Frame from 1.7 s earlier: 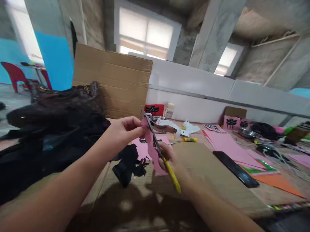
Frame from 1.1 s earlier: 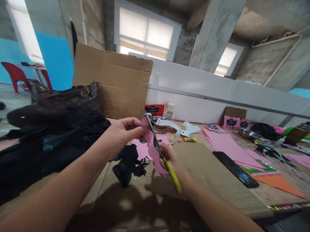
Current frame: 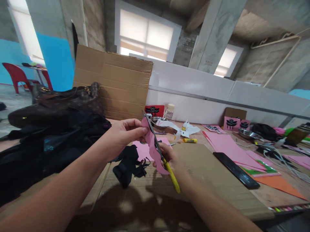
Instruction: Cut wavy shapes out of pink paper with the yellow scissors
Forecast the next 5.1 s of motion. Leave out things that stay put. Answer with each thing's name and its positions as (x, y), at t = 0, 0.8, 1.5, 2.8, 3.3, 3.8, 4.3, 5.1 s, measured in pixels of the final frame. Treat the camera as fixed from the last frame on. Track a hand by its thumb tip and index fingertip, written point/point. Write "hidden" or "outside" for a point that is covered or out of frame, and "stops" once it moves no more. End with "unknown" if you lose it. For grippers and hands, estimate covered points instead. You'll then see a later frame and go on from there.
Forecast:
scissors with yellow and red handles: (159, 151) (175, 139) (177, 135) (170, 139) (158, 150) (158, 149) (159, 151) (160, 151)
wavy pink paper strip: (152, 146) (152, 136) (155, 145) (151, 139) (154, 145) (150, 141) (153, 145) (152, 144)
left hand: (153, 132)/(145, 134) (151, 126)/(147, 129) (159, 138)/(151, 137) (150, 127)/(146, 128) (154, 135)/(149, 137) (151, 128)/(146, 129) (153, 130)/(148, 132) (154, 128)/(149, 130)
right hand: (148, 162)/(149, 149) (165, 135)/(161, 135) (168, 134)/(166, 132) (159, 142)/(162, 137) (148, 156)/(150, 149) stops

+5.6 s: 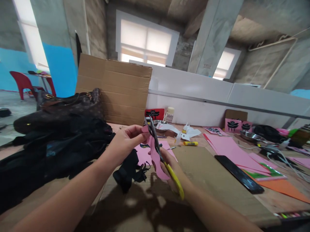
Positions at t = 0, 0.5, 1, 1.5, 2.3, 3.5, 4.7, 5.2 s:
scissors with yellow and red handles: (160, 155) (161, 152) (180, 139) (171, 149) (173, 142) (161, 154) stops
wavy pink paper strip: (154, 151) (154, 152) (148, 137) (154, 148) (151, 152) (153, 145) stops
left hand: (152, 134)/(149, 135) (151, 131)/(148, 135) (147, 127)/(141, 127) (156, 137)/(153, 143) (154, 135)/(149, 136) (154, 135)/(149, 136) (152, 135)/(147, 136) (152, 134)/(147, 135)
right hand: (152, 161)/(149, 156) (154, 157)/(152, 150) (171, 137)/(170, 136) (153, 157)/(159, 143) (162, 142)/(163, 139) (151, 158)/(151, 156) (150, 160)/(151, 155) (148, 161)/(150, 155)

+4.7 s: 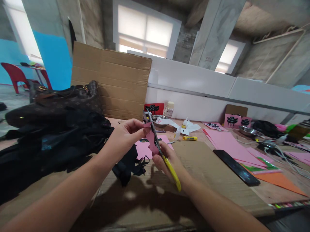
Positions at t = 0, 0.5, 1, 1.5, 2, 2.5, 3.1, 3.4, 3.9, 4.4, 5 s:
scissors with yellow and red handles: (159, 150) (159, 150) (159, 149) (159, 149) (159, 150) (159, 150) (158, 149) (161, 146) (170, 139) (167, 143) (166, 143)
left hand: (152, 129)/(147, 130) (151, 128)/(146, 129) (151, 129)/(147, 129) (151, 128)/(147, 129) (150, 126)/(146, 129) (151, 126)/(146, 129) (151, 127)/(147, 128) (149, 125)/(146, 127) (151, 126)/(144, 129) (151, 127)/(147, 130) (149, 122)/(146, 125)
right hand: (150, 155)/(150, 150) (147, 155)/(150, 149) (147, 156)/(150, 150) (146, 156)/(151, 150) (148, 156)/(150, 150) (147, 156)/(150, 151) (146, 156)/(150, 151) (153, 149)/(152, 147) (163, 139)/(159, 137) (153, 150)/(155, 141) (154, 147)/(155, 140)

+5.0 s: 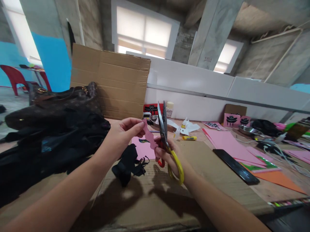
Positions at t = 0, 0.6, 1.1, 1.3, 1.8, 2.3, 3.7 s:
scissors with yellow and red handles: (166, 143) (159, 147) (158, 144) (160, 150) stops
wavy pink paper strip: (150, 138) (159, 148) (160, 152) (163, 147) stops
left hand: (148, 123)/(145, 126) (152, 127)/(148, 129) (150, 126)/(148, 128) (152, 128)/(148, 129) stops
right hand: (153, 148)/(154, 141) (146, 154)/(148, 147) (147, 155)/(148, 148) (149, 156)/(149, 151) (148, 158)/(147, 151) (149, 161)/(147, 156) (150, 156)/(145, 146)

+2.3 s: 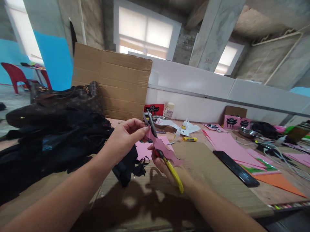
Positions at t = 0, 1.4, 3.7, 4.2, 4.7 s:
scissors with yellow and red handles: (161, 153) (161, 153) hidden (177, 136) (179, 120)
wavy pink paper strip: (164, 148) (164, 148) (164, 144) (160, 138) (155, 135)
right hand: (150, 161)/(148, 156) (151, 157)/(146, 146) unknown

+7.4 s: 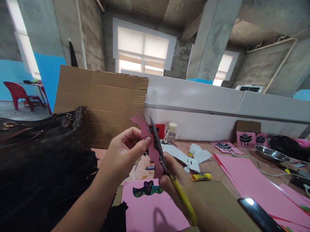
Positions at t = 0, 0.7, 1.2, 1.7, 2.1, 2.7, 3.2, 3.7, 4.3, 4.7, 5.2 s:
scissors with yellow and red handles: (167, 169) (166, 169) (166, 169) (166, 169) (166, 168) (166, 171) (166, 172) (166, 172) (165, 171) (173, 164) (201, 149)
wavy pink paper strip: (151, 146) (151, 146) (151, 146) (151, 145) (151, 145) (146, 143) (146, 143) (147, 143) (147, 143) (149, 142) (164, 140)
left hand: (151, 138)/(140, 142) (151, 137)/(141, 142) (150, 138)/(140, 143) (149, 138)/(139, 143) (154, 139)/(141, 142) (152, 139)/(140, 142) (150, 140)/(138, 144) (150, 140)/(139, 144) (150, 141)/(140, 143) (153, 141)/(142, 142) (163, 146)/(160, 146)
right hand: (157, 178)/(150, 167) (156, 179)/(150, 167) (156, 180)/(150, 168) (156, 180)/(152, 172) (157, 178)/(150, 168) (161, 183)/(148, 167) (158, 182)/(147, 168) (158, 182)/(150, 169) (158, 182)/(149, 166) (169, 169)/(156, 157) (185, 152)/(181, 142)

